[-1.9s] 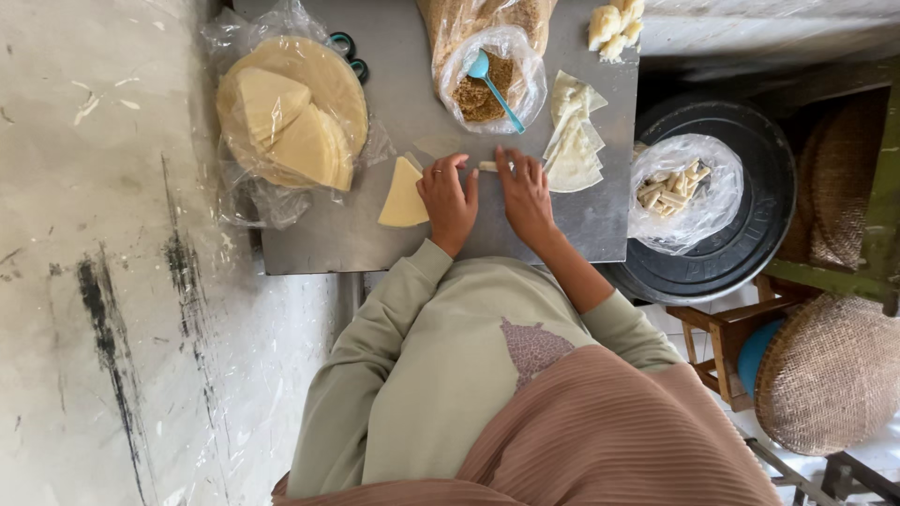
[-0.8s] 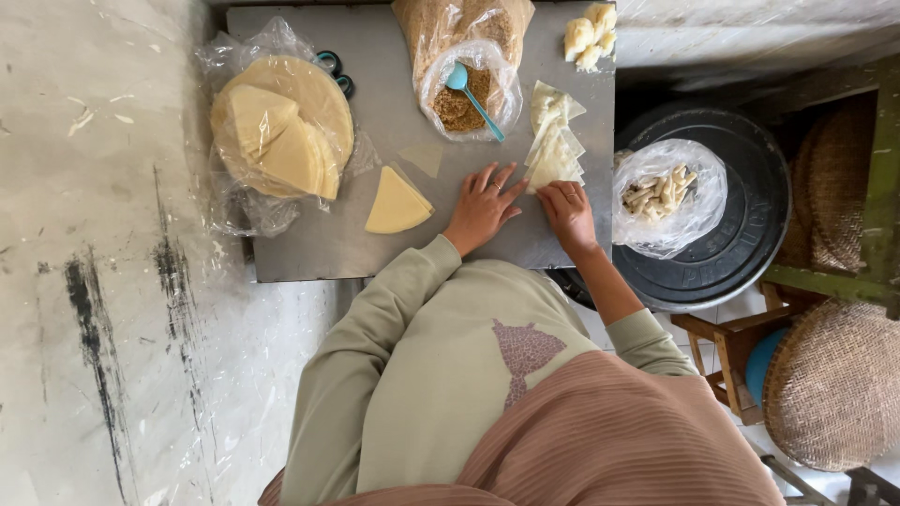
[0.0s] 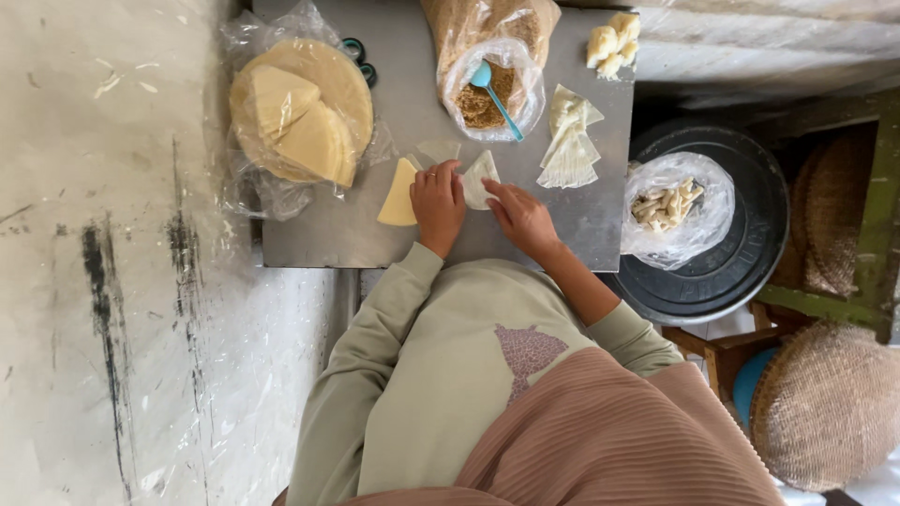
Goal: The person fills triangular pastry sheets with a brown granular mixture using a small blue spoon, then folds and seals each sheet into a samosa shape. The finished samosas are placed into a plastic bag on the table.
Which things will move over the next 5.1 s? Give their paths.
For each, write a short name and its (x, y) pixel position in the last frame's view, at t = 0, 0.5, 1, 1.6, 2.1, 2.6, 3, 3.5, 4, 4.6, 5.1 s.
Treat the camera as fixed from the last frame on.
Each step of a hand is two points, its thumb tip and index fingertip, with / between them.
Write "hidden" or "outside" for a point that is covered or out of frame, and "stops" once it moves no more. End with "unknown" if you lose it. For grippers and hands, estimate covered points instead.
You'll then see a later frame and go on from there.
small blue spoon: (494, 96) (496, 101) (499, 111) (496, 100) (527, 141) (514, 199) (512, 200) (512, 199) (503, 95) stops
pale triangular pastry sheet: (481, 183) (488, 187) (488, 187) (488, 187) (488, 187) (490, 185) (489, 185) (488, 188) (490, 188) (490, 177) (489, 166)
left hand: (459, 176)/(456, 161) (472, 194)/(461, 191) (472, 202)/(461, 191) (478, 200)/(465, 188) (480, 203)/(467, 187) (486, 207)/(466, 185) (487, 207)/(465, 183) (466, 194)/(462, 180) (471, 202)/(462, 181) (473, 203)/(478, 190) (483, 178)/(478, 177)
right hand: (501, 198)/(496, 186) (516, 139)/(517, 124) (525, 146)/(523, 136) (513, 124)/(513, 121) (549, 171)/(545, 166) (541, 219)/(541, 209) (543, 222)/(543, 208) (544, 214)/(540, 210) (525, 133)/(545, 106) (498, 194)/(507, 179) (492, 183)/(500, 167)

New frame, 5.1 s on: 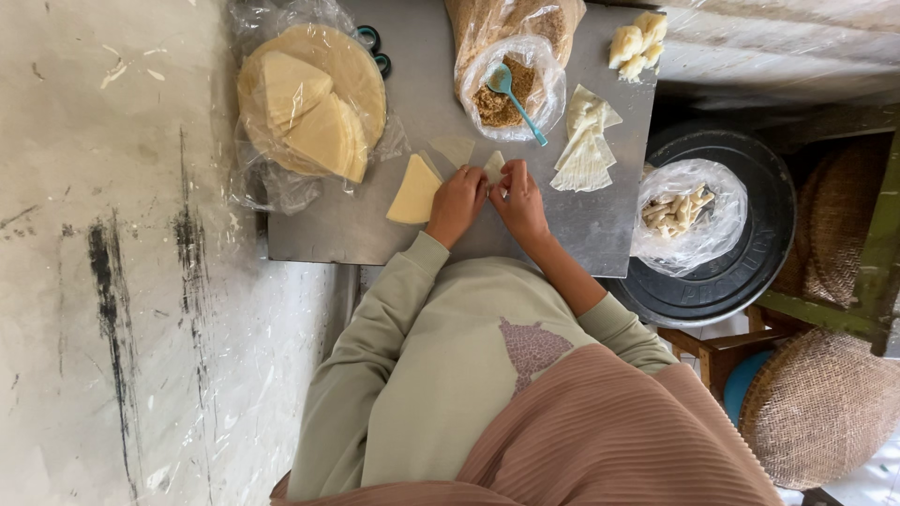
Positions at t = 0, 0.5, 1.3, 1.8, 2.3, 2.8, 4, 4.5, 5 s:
pale triangular pastry sheet: (494, 171) (494, 177) (491, 176) (490, 189) (506, 165) (687, 205) hidden hidden hidden
pale triangular pastry sheet: hidden hidden hidden hidden (583, 172) (583, 172) (528, 162) (523, 174) (523, 179)
left hand: (486, 183)/(481, 182) (482, 194)/(479, 187) (486, 184)/(480, 181) (482, 186)/(478, 167) (467, 173)/(462, 158) (542, 193)/(550, 181) (418, 182)/(393, 169) (385, 187)/(388, 174) (427, 201)/(412, 172)
right hand: (495, 189)/(505, 172) (504, 192)/(507, 188) (500, 185)/(500, 180) (514, 219)/(495, 187) (518, 181)/(512, 162) (678, 199)/(689, 194) (528, 187)/(531, 169) (492, 183)/(486, 163) (457, 161)/(462, 147)

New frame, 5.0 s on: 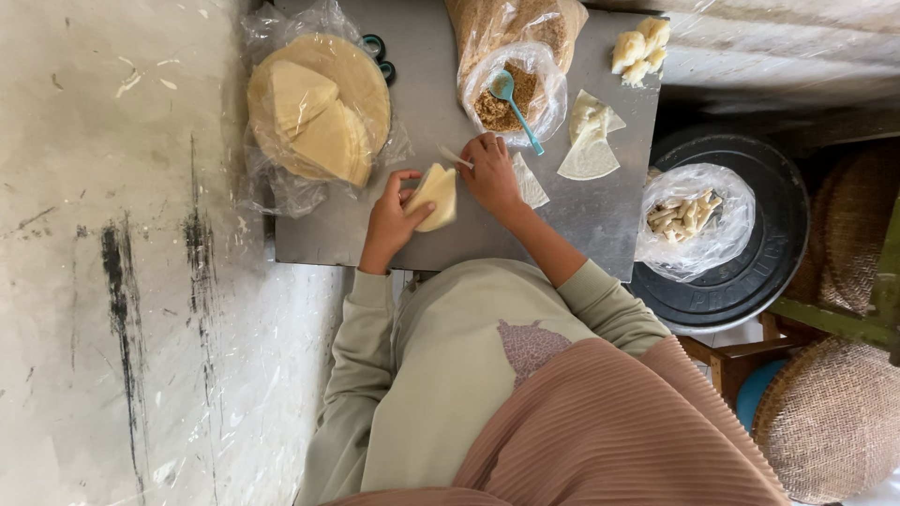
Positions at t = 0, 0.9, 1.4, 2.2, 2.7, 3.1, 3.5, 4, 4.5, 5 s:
small blue spoon: (513, 107) (513, 107) (513, 107) (528, 111) (542, 198) (537, 211) (528, 113) (512, 107) stops
small translucent pastry scrap: (454, 156) (522, 196) hidden hidden hidden hidden hidden hidden hidden hidden
stack of yellow triangular pastry sheets: (433, 197) (409, 198) stops
left hand: (431, 207)/(417, 179) (498, 196)/(489, 180) (509, 200)/(500, 195) (506, 201)/(491, 185) (501, 206)/(492, 183) (500, 206)/(490, 179) (498, 208)/(490, 180) (499, 206)/(505, 195) (502, 191)/(501, 187) (502, 192)/(505, 188)
right hand: (461, 167)/(466, 154) (524, 209)/(533, 173) (536, 179)/(549, 161) (551, 146)/(555, 139) (572, 223)/(575, 215) (577, 229)/(578, 226) (557, 157)/(566, 145) (531, 196)/(543, 188) (525, 210)/(532, 182) (516, 188)/(527, 180)

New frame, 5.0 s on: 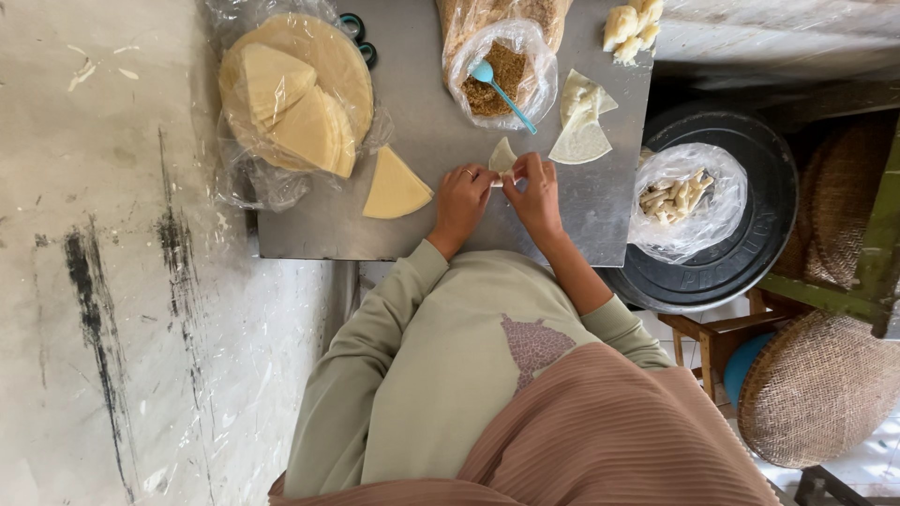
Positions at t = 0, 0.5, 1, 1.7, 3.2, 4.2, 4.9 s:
pale triangular pastry sheet: (502, 167) (500, 164) (504, 167) (504, 186) hidden hidden hidden
pale triangular pastry sheet: (579, 141) (579, 141) (579, 141) (579, 141) (593, 140) (659, 110) (498, 179)
left hand: (492, 183)/(495, 178) (495, 175)/(488, 172) (497, 179)/(493, 173) (489, 183)/(481, 167) (546, 168)/(562, 144) (559, 180)/(579, 138) (480, 186)/(467, 174)
right hand: (506, 178)/(518, 169) (512, 176)/(513, 174) (513, 181)/(509, 171) (522, 210)/(510, 182) (577, 162)/(578, 158) (690, 100)/(677, 92) (528, 145)/(532, 134)

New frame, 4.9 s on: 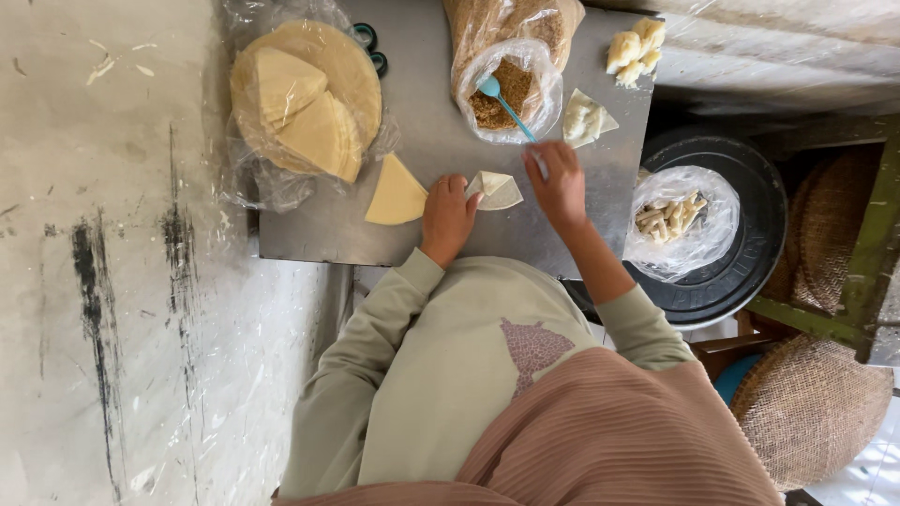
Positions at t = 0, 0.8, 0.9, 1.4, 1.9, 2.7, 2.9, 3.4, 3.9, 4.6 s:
small blue spoon: (503, 104) (512, 110) (511, 111) (512, 112) (518, 202) (518, 176) (514, 111) (497, 97) stops
pale triangular pastry sheet: (495, 190) (494, 191) (494, 191) (492, 191) (491, 188) (488, 188) (489, 187) (484, 182) (484, 174) (485, 171)
left hand: (477, 196)/(465, 184) (471, 196)/(469, 168) (470, 198)/(461, 181) (478, 200)/(467, 188) (494, 215)/(469, 186) (470, 191)/(459, 177) (470, 196)/(459, 178) (473, 214)/(464, 185) (474, 187)/(472, 185) (475, 190)/(467, 184)
right hand: (524, 157)/(528, 147) (525, 142)/(528, 125) (526, 141)/(528, 125) (532, 145)/(532, 134) (542, 227)/(540, 213) (544, 203)/(545, 192) (531, 150)/(542, 129) (500, 202)/(510, 195) (491, 196)/(489, 186) (497, 192)/(498, 185)

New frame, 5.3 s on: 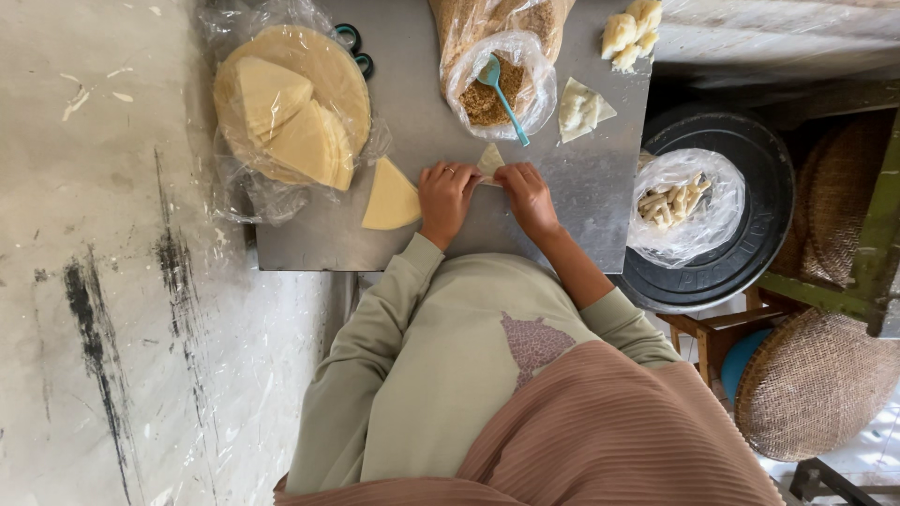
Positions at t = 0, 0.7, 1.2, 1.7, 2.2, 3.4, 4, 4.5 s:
pale triangular pastry sheet: (489, 167) (490, 155) (488, 144) (568, 177) hidden hidden hidden hidden
stack of yellow triangular pastry sheets: (390, 200) (390, 200) (390, 200) (400, 197) (402, 193) (471, 218) (455, 221) (421, 204)
pale triangular pastry sheet: hidden hidden hidden hidden hidden (504, 183) (503, 190) (559, 184)
left hand: (480, 177)/(476, 174) (466, 177)/(476, 157) (463, 176)/(473, 143) (397, 211)/(377, 195) (396, 206)/(379, 202) (462, 221)/(467, 214) (439, 221)/(447, 213) (411, 218)/(410, 206)
right hand: (503, 181)/(499, 177) (518, 192)/(500, 159) (515, 177)/(499, 142) (584, 187)/(598, 168) (635, 184)/(642, 172) (570, 155)/(568, 153) (513, 188)/(525, 168) (586, 178)/(596, 156)

